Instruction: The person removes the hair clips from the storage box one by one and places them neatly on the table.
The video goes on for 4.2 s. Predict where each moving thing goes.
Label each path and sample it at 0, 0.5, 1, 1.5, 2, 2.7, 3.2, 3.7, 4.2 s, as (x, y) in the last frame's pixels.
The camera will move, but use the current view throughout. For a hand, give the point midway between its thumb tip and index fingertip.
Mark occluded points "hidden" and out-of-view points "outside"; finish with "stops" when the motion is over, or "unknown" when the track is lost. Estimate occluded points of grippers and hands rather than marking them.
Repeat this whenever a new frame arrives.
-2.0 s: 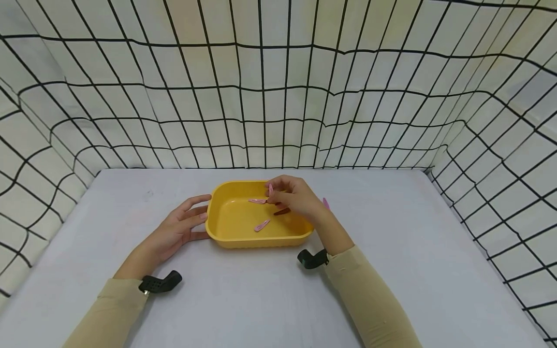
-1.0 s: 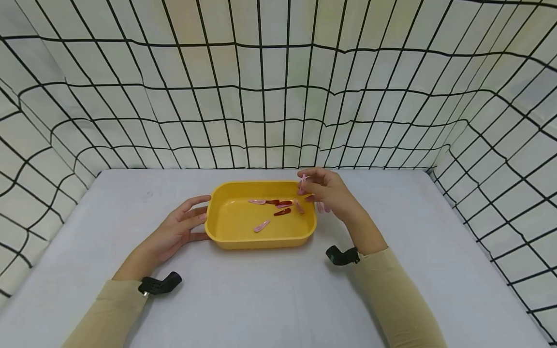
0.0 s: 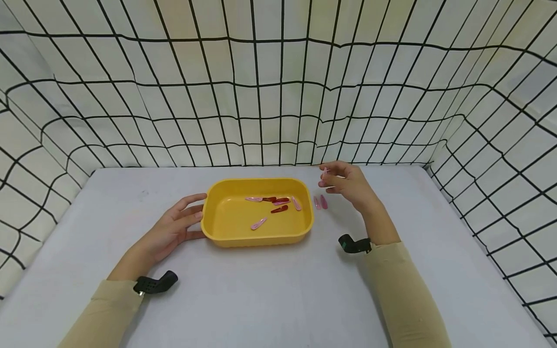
light pink hair clip: (323, 177) (329, 181) (333, 189) (331, 196) (330, 198) (329, 199) stops
left hand: (196, 205) (196, 205) (196, 205) (200, 215) (198, 219) (200, 227) (196, 224) (196, 210) (197, 213)
right hand: (310, 173) (316, 176) (320, 185) (318, 192) (317, 194) (317, 194) (318, 194) (307, 179) (292, 180)

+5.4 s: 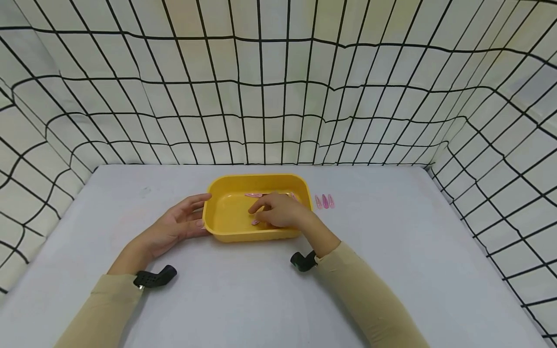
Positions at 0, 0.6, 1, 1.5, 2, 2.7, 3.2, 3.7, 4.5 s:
light pink hair clip: (256, 221) (256, 212) (256, 206) (273, 190) (298, 188) (317, 183) (325, 184) (331, 187) (337, 193)
right hand: (242, 216) (247, 222) (243, 204) (257, 186) (284, 181) (303, 175) (313, 175) (320, 177) (325, 187)

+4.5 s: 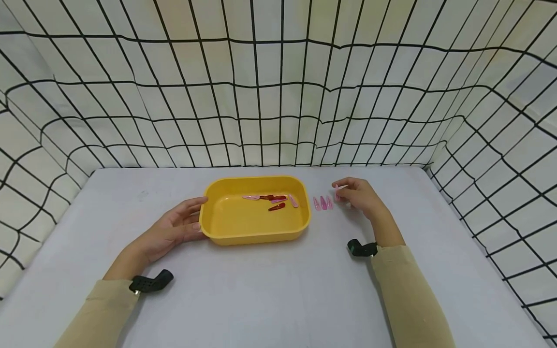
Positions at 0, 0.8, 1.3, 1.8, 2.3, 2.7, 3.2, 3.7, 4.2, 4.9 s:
dark red hair clip: (277, 207) (277, 207) (277, 207) (277, 207) (277, 207) (277, 207) (273, 207) (269, 208) (265, 208) (259, 199)
right hand: (323, 189) (323, 195) (318, 191) (300, 183) (276, 185) (256, 190) (258, 205) (259, 208) (251, 201) (250, 194)

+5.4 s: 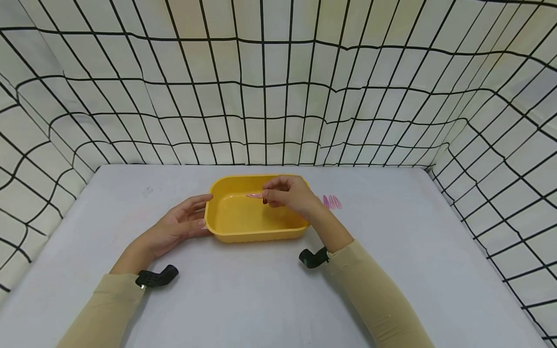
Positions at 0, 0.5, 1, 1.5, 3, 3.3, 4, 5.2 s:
dark red hair clip: (265, 198) (269, 193) (269, 190) (269, 195) (309, 183) (317, 181) (326, 180) (345, 189)
right hand: (253, 192) (253, 186) (256, 187) (257, 191) (296, 176) (303, 173) (313, 173) (332, 183)

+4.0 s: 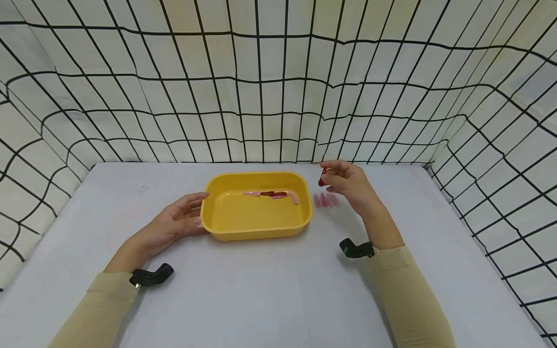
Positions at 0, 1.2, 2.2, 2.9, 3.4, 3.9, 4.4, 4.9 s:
dark red hair clip: (323, 177) (342, 187) (343, 197) stops
right hand: (311, 171) (330, 180) (330, 192) (331, 194) (325, 181) (311, 177) (299, 177) (272, 176)

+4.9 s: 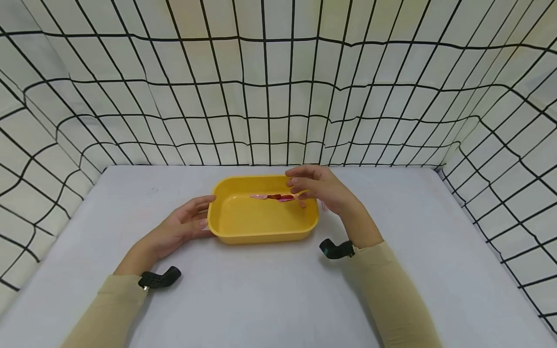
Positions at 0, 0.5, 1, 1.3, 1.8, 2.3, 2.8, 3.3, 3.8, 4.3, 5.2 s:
light pink hair clip: (259, 196) (259, 196) (259, 196) (257, 198) (255, 196) (275, 188) (316, 186) (327, 181) (336, 179) (345, 178) (355, 181)
right hand: (278, 179) (251, 179) (245, 197) (249, 201) (247, 198) (262, 183) (301, 181) (313, 176) (323, 174) (330, 174) (341, 178)

